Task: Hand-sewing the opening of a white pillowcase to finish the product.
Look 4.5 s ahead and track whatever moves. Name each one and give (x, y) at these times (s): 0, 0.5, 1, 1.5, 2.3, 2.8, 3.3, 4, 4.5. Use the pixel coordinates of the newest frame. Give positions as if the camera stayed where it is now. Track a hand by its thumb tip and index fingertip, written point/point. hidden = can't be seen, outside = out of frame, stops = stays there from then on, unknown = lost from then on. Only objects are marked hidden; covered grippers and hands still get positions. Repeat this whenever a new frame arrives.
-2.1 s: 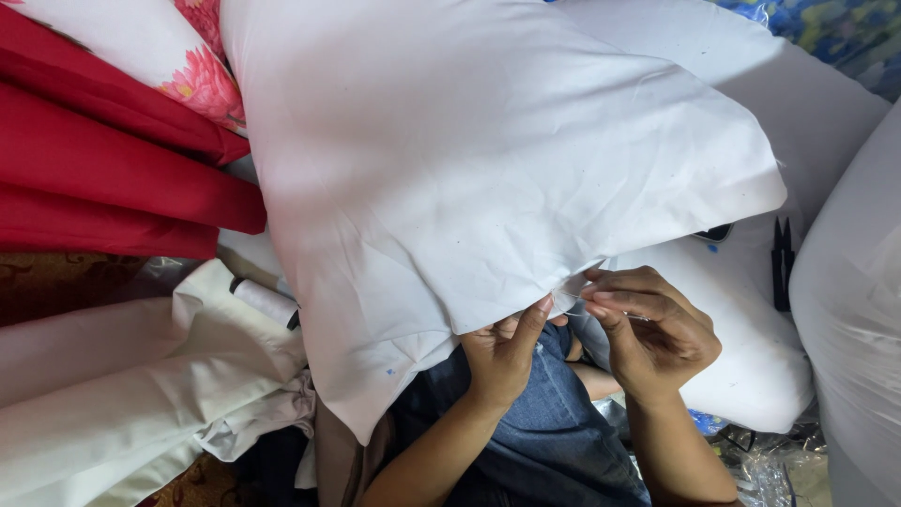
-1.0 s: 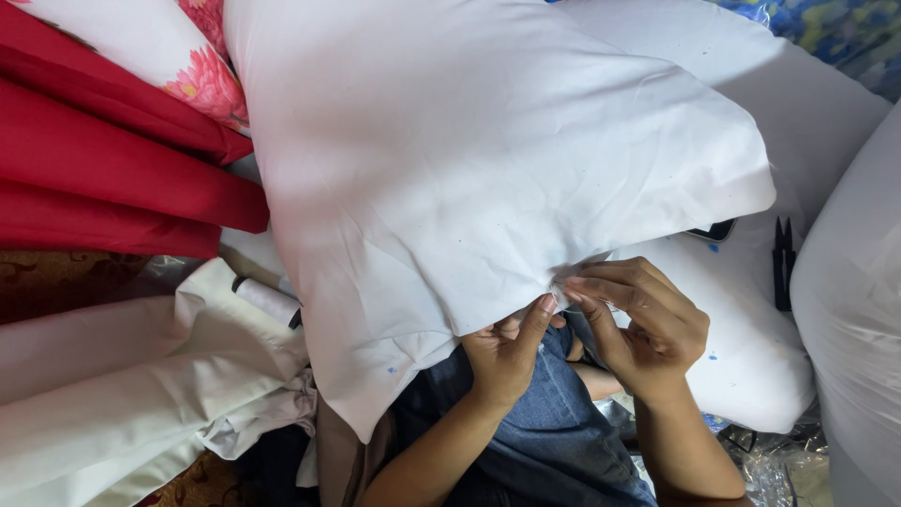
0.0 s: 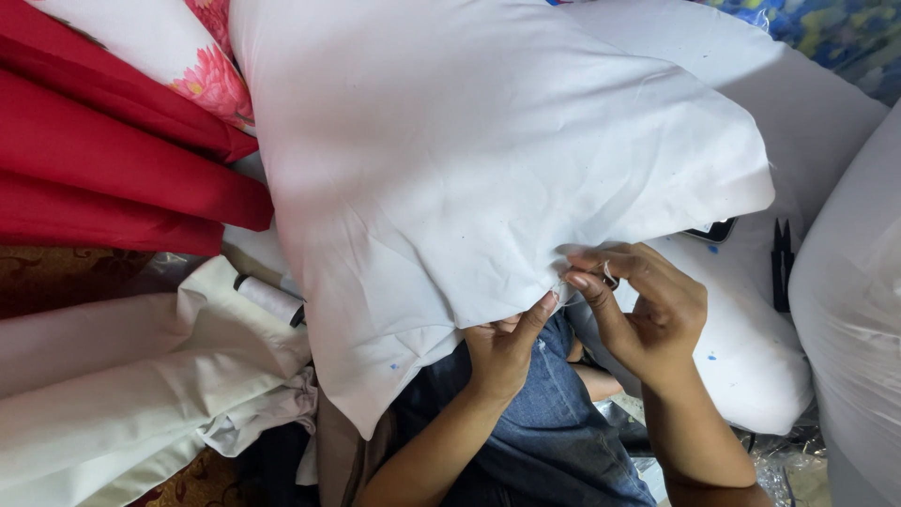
sewing needle with white thread: (562, 273) (555, 280) (570, 280) (567, 282) (569, 285) (557, 292) (550, 308) (505, 439) (491, 438)
left hand: (571, 302)/(542, 261) (555, 299)/(525, 264) (556, 305)/(528, 267) (558, 306)/(526, 264) (550, 310)/(521, 261) (551, 312)/(515, 255) (544, 313)/(520, 265) (523, 320)/(503, 269) (521, 317)/(486, 266)
right hand: (566, 268)/(572, 266) (561, 277)/(558, 271) (579, 270)/(594, 245) (583, 267)/(614, 226) (577, 276)/(605, 239) (561, 293)/(573, 265) (572, 321)/(569, 328) (500, 424)/(505, 445) (489, 487)/(485, 486)

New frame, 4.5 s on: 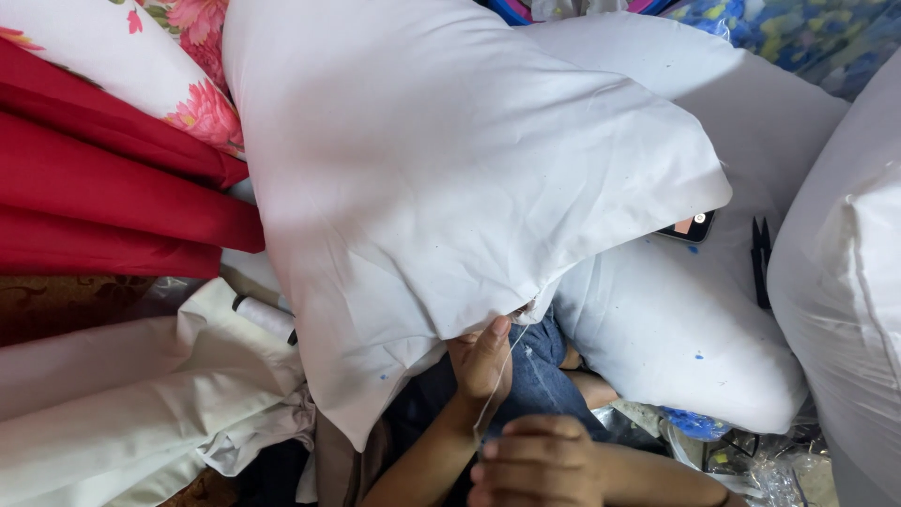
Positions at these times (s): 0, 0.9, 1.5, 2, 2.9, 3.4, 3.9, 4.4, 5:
sewing needle with white thread: (480, 445) (560, 315) (550, 329) (546, 322) (546, 320) (533, 312) (546, 303) (552, 301) (549, 292)
left hand: (507, 326)/(470, 278) (524, 320)/(512, 322) (523, 322)/(508, 303) (526, 322)/(495, 282) (526, 323)/(502, 289) (526, 323)/(501, 290) (525, 318)/(520, 294) (519, 313)/(518, 290) (518, 312)/(515, 288)
right hand: (479, 495)/(474, 492) (584, 334)/(579, 321) (563, 336)/(626, 331) (557, 337)/(616, 332) (557, 335)/(611, 330) (545, 325)/(598, 335) (558, 304)/(562, 297) (582, 286)/(569, 288) (565, 278)/(562, 271)

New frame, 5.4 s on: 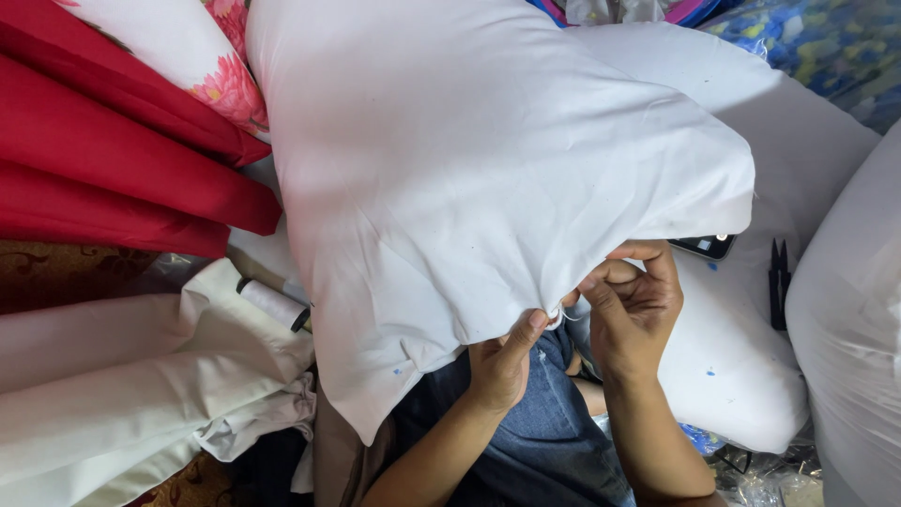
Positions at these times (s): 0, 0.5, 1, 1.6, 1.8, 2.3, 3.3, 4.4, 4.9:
sewing needle with white thread: (570, 297) (563, 305) (530, 330) (519, 354) (515, 397) (435, 485) (572, 329) (562, 316) (567, 307)
left hand: (547, 316)/(540, 280) (550, 321)/(546, 290) (543, 326)/(533, 302) (529, 333)/(531, 310) (521, 342)/(501, 303) (543, 346)/(532, 312) (553, 319)/(546, 332) (552, 321)/(546, 341) (551, 321)/(550, 310)
right hand: (586, 276)/(616, 253) (568, 299)/(573, 285) (535, 321)/(552, 319) (539, 339)/(552, 344) (510, 405)/(511, 410) (453, 491)/(430, 475) (578, 344)/(613, 344) (572, 334)/(614, 331) (572, 299)/(576, 297)

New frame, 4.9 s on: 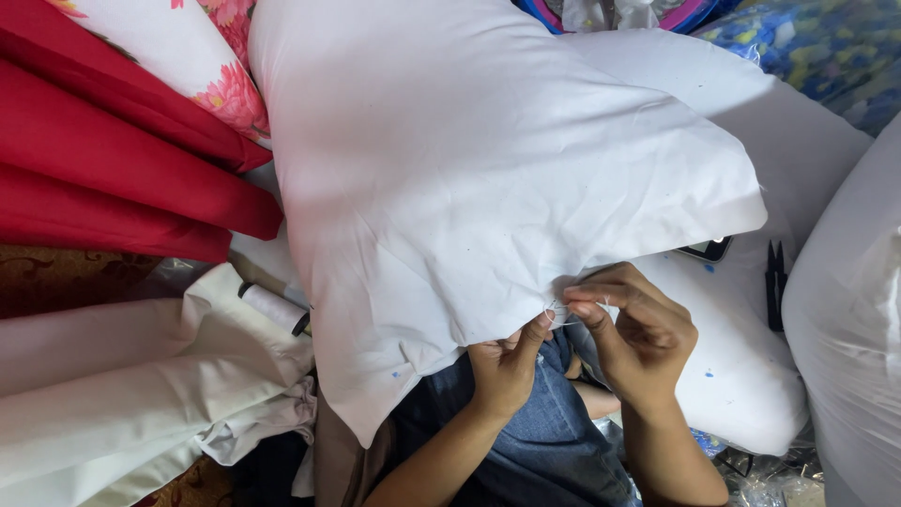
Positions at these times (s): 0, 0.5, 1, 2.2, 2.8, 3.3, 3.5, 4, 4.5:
white pillow: (477, 189) (476, 187) (474, 188) (476, 185) (477, 183) (484, 180) (484, 180) (487, 177) (498, 175)
sewing needle with white thread: (560, 306) (562, 295) (559, 295) (544, 323) (484, 462) (493, 485) (499, 462) hidden hidden
left hand: (546, 320)/(545, 309) (538, 328)/(534, 314) (550, 320)/(542, 297) (541, 328)/(534, 318) (522, 332)/(515, 317) (540, 413)/(527, 375) (532, 384)/(543, 398) (541, 375)/(556, 386) (520, 377)/(532, 392)
right hand: (565, 298)/(569, 295) (574, 279)/(593, 262) (570, 274)/(587, 260) (545, 329)/(565, 350) (486, 457)/(484, 455) (503, 454)/(490, 471) (505, 461)/(509, 451) (726, 196)/(805, 150) (824, 99)/outside

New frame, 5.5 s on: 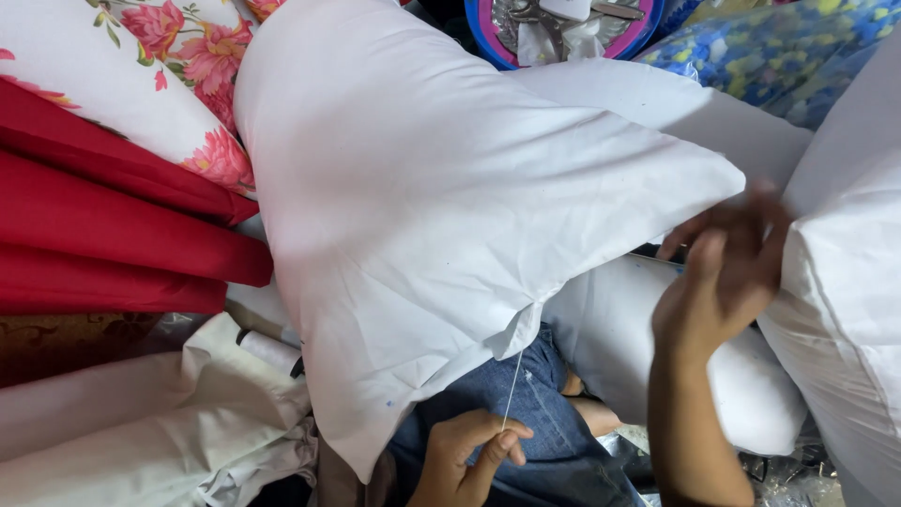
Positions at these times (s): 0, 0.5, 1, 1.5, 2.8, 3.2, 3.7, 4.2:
sewing needle with white thread: hidden hidden (536, 380) (546, 321) (602, 404) (567, 328) (548, 305) (563, 318)
black thread snips: (739, 281) (739, 281) (739, 281) (739, 281) (739, 281) (737, 258) (694, 317) (564, 360)
left hand: (515, 435)/(528, 438) (515, 423)/(540, 409) (479, 400)/(490, 416) (493, 344)/(475, 350) (587, 433)/(592, 421) (557, 350)/(571, 335) (543, 352)/(554, 331) (533, 362)/(558, 339)
right hand: (713, 236)/(757, 186) (505, 429)/(497, 430) (533, 392)/(526, 383) (575, 310)/(587, 303) (627, 396)/(642, 381) (701, 293)/(722, 256) (692, 334)/(700, 301) (550, 375)/(542, 360)

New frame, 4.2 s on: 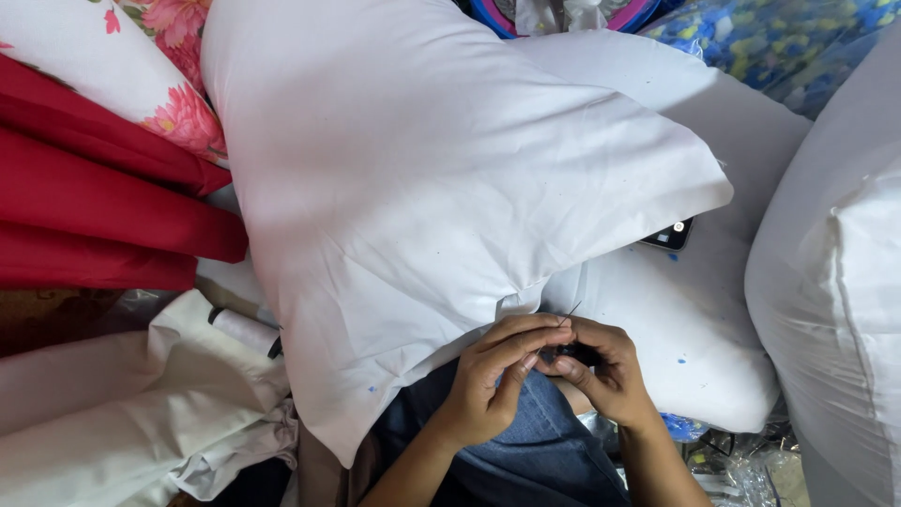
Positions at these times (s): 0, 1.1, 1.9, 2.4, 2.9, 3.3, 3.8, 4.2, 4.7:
sewing needle with white thread: (572, 311) (590, 322) (607, 327) (597, 333) (643, 268) (628, 273) (666, 279) stops
black thread snips: (570, 355) (697, 287) (737, 314) stops
left hand: (536, 356)/(565, 333) (540, 363)/(576, 337) (537, 352)/(562, 345) (554, 356)/(555, 357) (575, 378)/(561, 384) (579, 386)/(580, 371) (567, 413)/(578, 409) (508, 397)/(502, 397) (511, 319)/(502, 287)
right hand: (550, 368)/(542, 352) (673, 291)/(703, 270) (641, 314)/(634, 311) (625, 329)/(619, 324) (660, 275)/(657, 258) (639, 279)/(633, 267) (632, 313)/(636, 311) (497, 346)/(498, 340) (511, 368)/(517, 359)

